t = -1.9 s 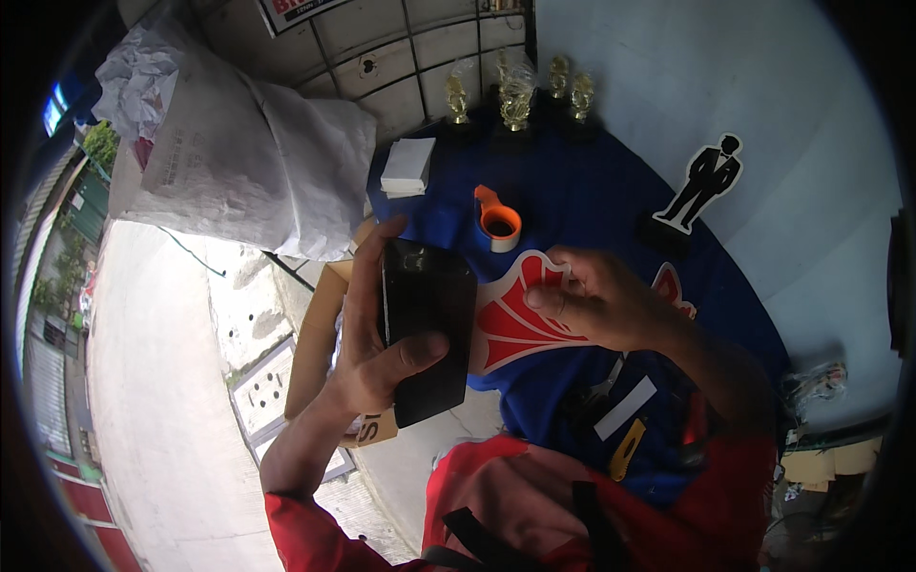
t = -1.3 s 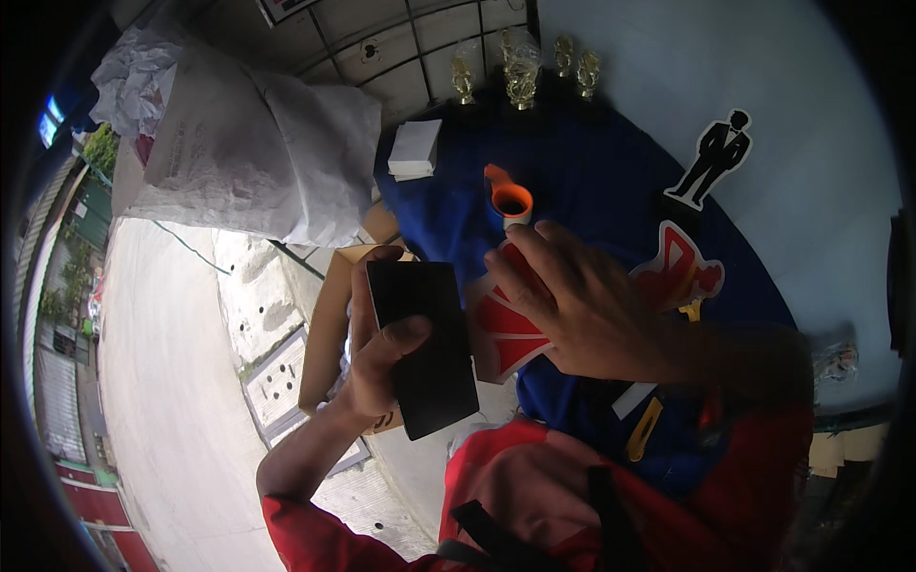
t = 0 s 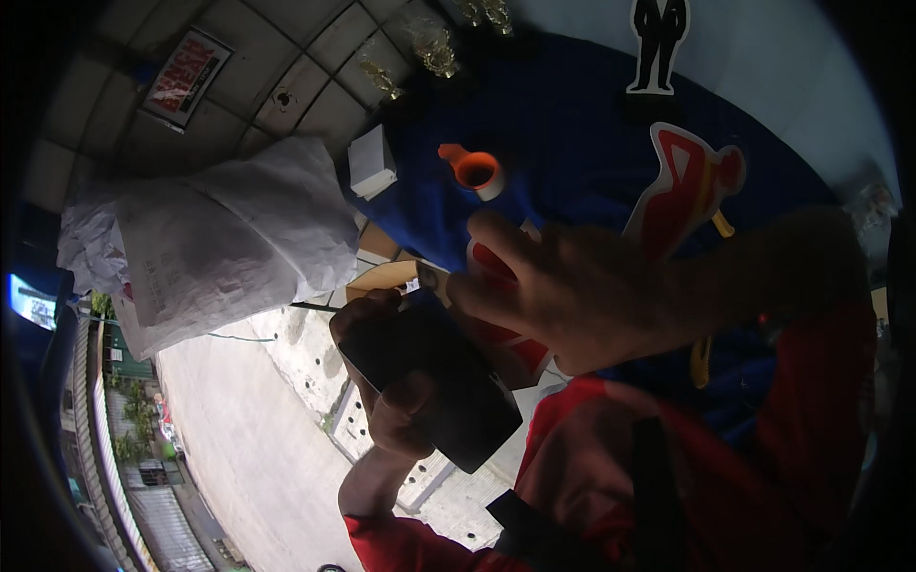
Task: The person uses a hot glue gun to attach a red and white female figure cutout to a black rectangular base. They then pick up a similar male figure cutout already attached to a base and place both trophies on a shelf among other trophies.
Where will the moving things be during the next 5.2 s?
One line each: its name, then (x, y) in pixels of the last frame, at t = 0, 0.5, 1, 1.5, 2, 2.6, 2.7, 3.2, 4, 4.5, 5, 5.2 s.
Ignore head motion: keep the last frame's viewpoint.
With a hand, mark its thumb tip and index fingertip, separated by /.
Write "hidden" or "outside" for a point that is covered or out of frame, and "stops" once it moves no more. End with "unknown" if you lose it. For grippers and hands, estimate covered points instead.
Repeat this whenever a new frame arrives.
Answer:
red and white female figure cutout: (651, 226) (650, 221) (656, 227) (662, 228) (439, 105) (546, 40) (552, 37) (634, 54) (619, 81) (562, 126) (554, 151) (560, 157)
black rectangular base: (432, 379) (429, 366) (439, 356) (442, 345) (440, 310) (494, 300) (504, 302) (502, 301) (487, 265) hidden hidden hidden
left hand: (414, 384)/(382, 294) (418, 365)/(385, 282) (423, 349)/(410, 270) (423, 332)/(421, 264) (388, 307)/(395, 258) (446, 316)/(436, 248) (441, 321)/(438, 250) (450, 314)/(432, 246) (470, 238)/(408, 194) (580, 171)/(526, 118) (560, 213)/(544, 182) (561, 222)/(549, 189)
right hand: (539, 315)/(480, 287) (543, 314)/(479, 277) (540, 314)/(498, 274) (559, 308)/(498, 268) (524, 221)/(436, 169) (535, 112)/(513, 96) (530, 121)/(515, 95) (573, 147)/(591, 145) (562, 171)/(535, 154) (537, 201)/(532, 181) (546, 215)/(547, 191) (541, 228)/(547, 203)

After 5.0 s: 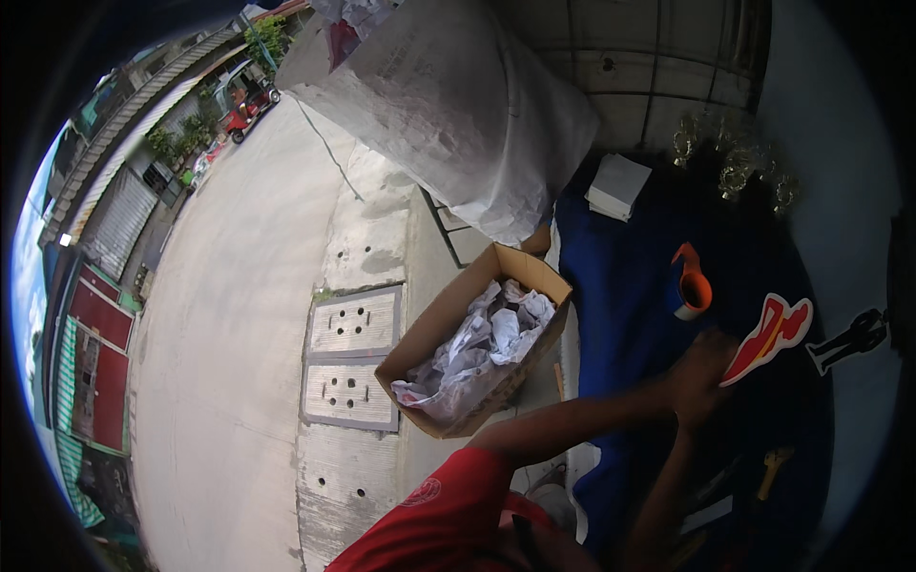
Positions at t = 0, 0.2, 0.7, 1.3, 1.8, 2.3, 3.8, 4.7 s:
red and white female figure cutout: (759, 343) (758, 351) (764, 378) (768, 364) (770, 386) (771, 369) (777, 355) (763, 351)
left hand: (725, 386)/(739, 357) (720, 393)/(738, 365) (730, 405)/(750, 382) (737, 400)/(752, 374) (734, 404)/(749, 380) (731, 398)/(747, 378) (735, 399)/(745, 374) (694, 422)/(707, 336)
right hand: (705, 373)/(722, 358) (693, 377)/(714, 366) (681, 379)/(711, 361) (693, 369)/(715, 349) (696, 366)/(717, 347) (698, 363)/(717, 344) (714, 356)/(722, 338) (709, 373)/(716, 355)

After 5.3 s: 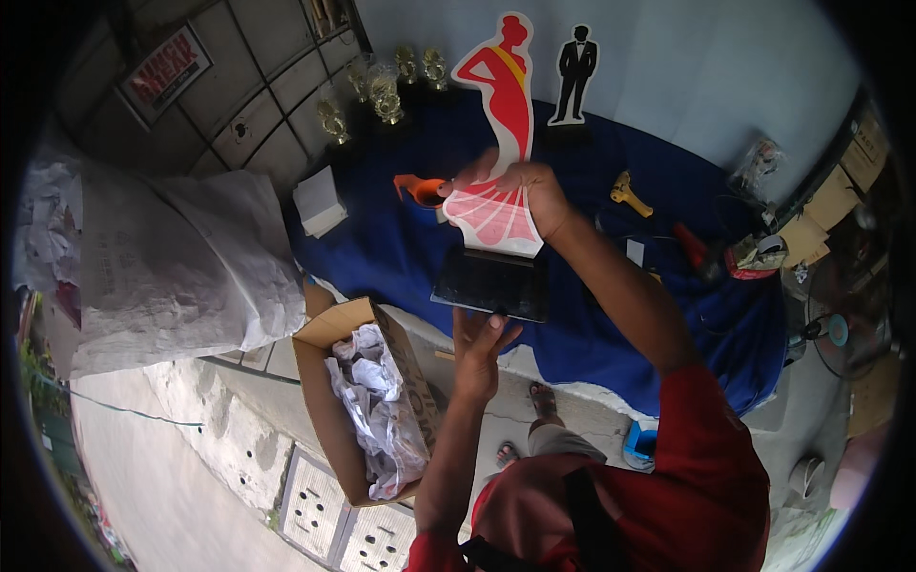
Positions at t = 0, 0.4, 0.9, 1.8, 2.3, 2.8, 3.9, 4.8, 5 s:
red and white female figure cutout: (507, 140) (502, 151) (439, 194) (363, 234) (401, 190) (413, 207) (417, 208) (463, 400) (315, 493)
black rectangular base: (491, 283) (495, 331) (465, 366) (452, 317) (472, 276) (496, 270) (496, 272) (435, 374) (398, 469)
male tuxedo figure trophy: (574, 83) (574, 83) (574, 83) (574, 83) (574, 83) (574, 83) (574, 83) (572, 85) (536, 72)
yellow hot glue gun: (627, 194) (627, 194) (627, 194) (627, 194) (627, 194) (645, 173) (654, 151) (642, 183) (642, 183)
left hand: (499, 316)/(472, 287) (492, 350)/(483, 311) (462, 387)/(446, 342) (438, 350)/(429, 313) (459, 296)/(451, 263) (479, 283)/(474, 252) (481, 283)/(475, 255) (419, 404)/(415, 351) (388, 500)/(372, 442)
right hand: (510, 184)/(482, 175) (509, 206)/(474, 206) (525, 164)/(486, 190) (620, 164)/(622, 171) (673, 210)/(675, 208) (653, 194)/(644, 194) (670, 183)/(660, 178) (580, 87)/(583, 77) (540, 61)/(539, 50)

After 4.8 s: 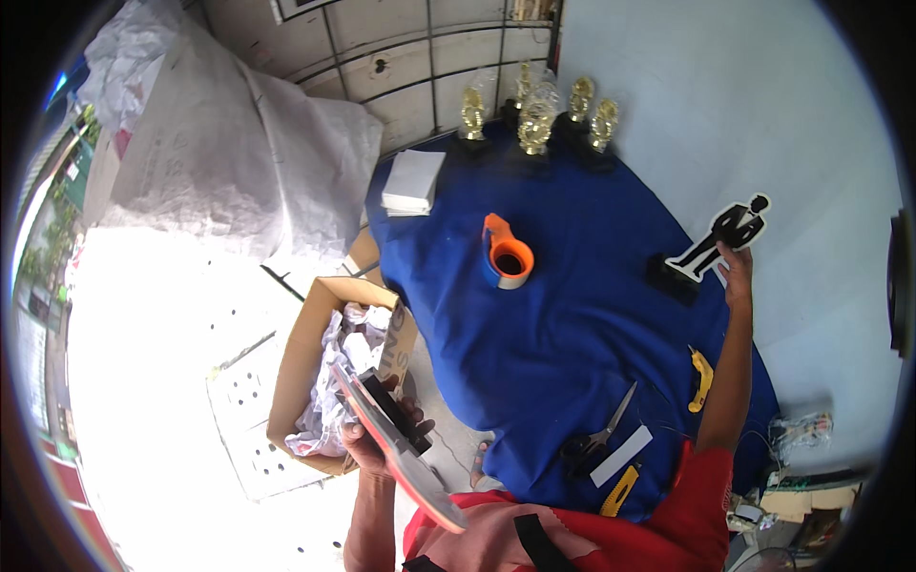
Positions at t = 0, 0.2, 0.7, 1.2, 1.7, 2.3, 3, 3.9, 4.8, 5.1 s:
red and white female figure cutout: (398, 450) (238, 422) (141, 502) (150, 520) (120, 386) (212, 232) (260, 118) (403, 49) outside outside
black rectangular base: (394, 415) (311, 455) (202, 506) (201, 526) (163, 415) (190, 275) (235, 160) (358, 68) outside outside
male tuxedo figure trophy: (716, 245) (691, 215) (268, 387) (85, 388) (128, 293) (172, 176) (260, 84) (377, 27) outside outside
left hand: (360, 430)/(395, 381) (286, 470)/(310, 420) (188, 518)/(192, 481) (190, 535)/(191, 506) (147, 416)/(165, 397) (179, 269)/(201, 263) (229, 155)/(242, 154) (356, 64)/(363, 69) outside outside
right hand: (722, 243)/(731, 234) (704, 197)/(711, 184) (480, 199)/(422, 220) (98, 363)/(94, 334) (144, 288)/(148, 279) (205, 178)/(214, 168) (278, 94)/(285, 92) (381, 31)/(391, 34) outside outside

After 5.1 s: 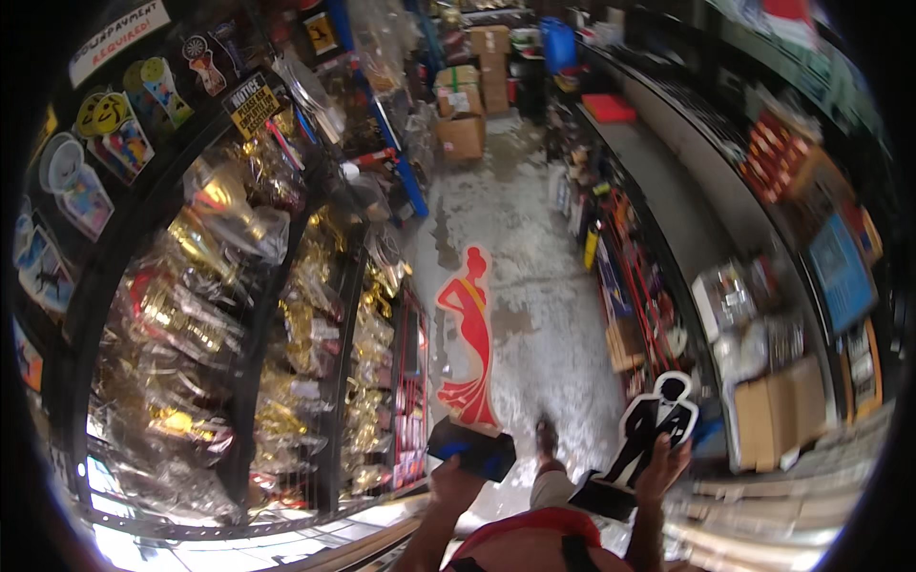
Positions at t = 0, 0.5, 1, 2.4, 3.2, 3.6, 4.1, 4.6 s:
red and white female figure cutout: (471, 336) (446, 202) (420, 131) (217, 182) (179, 218) (170, 174) (178, 137) (179, 135)
black rectangular base: (472, 449) (479, 269) (435, 167) (252, 179) (200, 213) (181, 192) (184, 161) (186, 160)
male tuxedo figure trophy: (644, 440) (583, 209) (497, 131) (270, 143) (192, 166) (195, 167) (198, 165) (190, 168)
left hand: (474, 457)/(480, 445) (462, 277)/(472, 261) (427, 176)/(429, 168) (252, 180)/(248, 182) (199, 214)/(196, 217) (179, 195)/(179, 192) (181, 164)/(184, 158) (182, 163)/(186, 157)
right hand: (666, 434)/(675, 419) (594, 199)/(597, 195) (500, 118)/(504, 117) (270, 137)/(269, 138) (192, 160)/(191, 161) (196, 162)/(195, 160) (199, 161)/(201, 157) (191, 165)/(194, 162)

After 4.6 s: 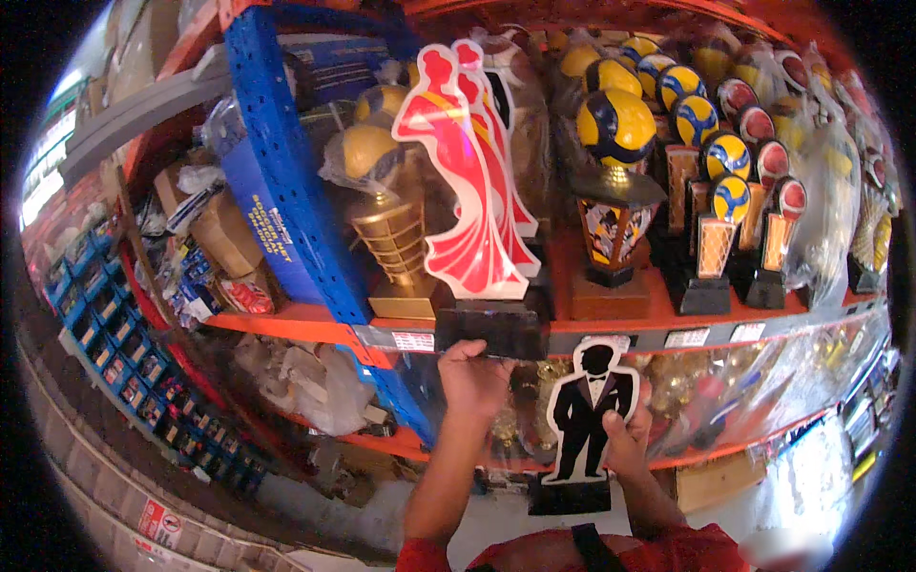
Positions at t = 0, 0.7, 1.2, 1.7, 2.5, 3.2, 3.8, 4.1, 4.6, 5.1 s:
red and white female figure cutout: (461, 179) (349, 220) (278, 258) (273, 283) (298, 270) (294, 271) (327, 228) (408, 193) (408, 201) (449, 210)
black rectangular base: (490, 329) (422, 363) (370, 392) (437, 377) (443, 377) (432, 373) (450, 360) (465, 341) (466, 350) (464, 350)
male tuxedo figure trophy: (587, 422) (555, 260) (487, 181) (475, 200) (453, 194) (474, 197) (482, 195) (482, 189) (479, 183) (515, 249)
left hand: (474, 345)/(483, 311) (393, 389)/(404, 328) (346, 411)/(353, 351) (406, 399)/(437, 343) (413, 405)/(425, 339) (401, 394)/(416, 341) (432, 384)/(435, 313) (451, 361)/(448, 295) (451, 369)/(455, 298) (448, 370)/(456, 302)
right hand: (609, 415)/(600, 393) (581, 234)/(573, 218) (501, 129)/(494, 126) (480, 165)/(502, 165) (464, 224)/(485, 223) (471, 211)/(469, 213) (482, 189)/(477, 177) (479, 170)/(476, 156) (491, 107)/(459, 121) (501, 139)/(475, 154)

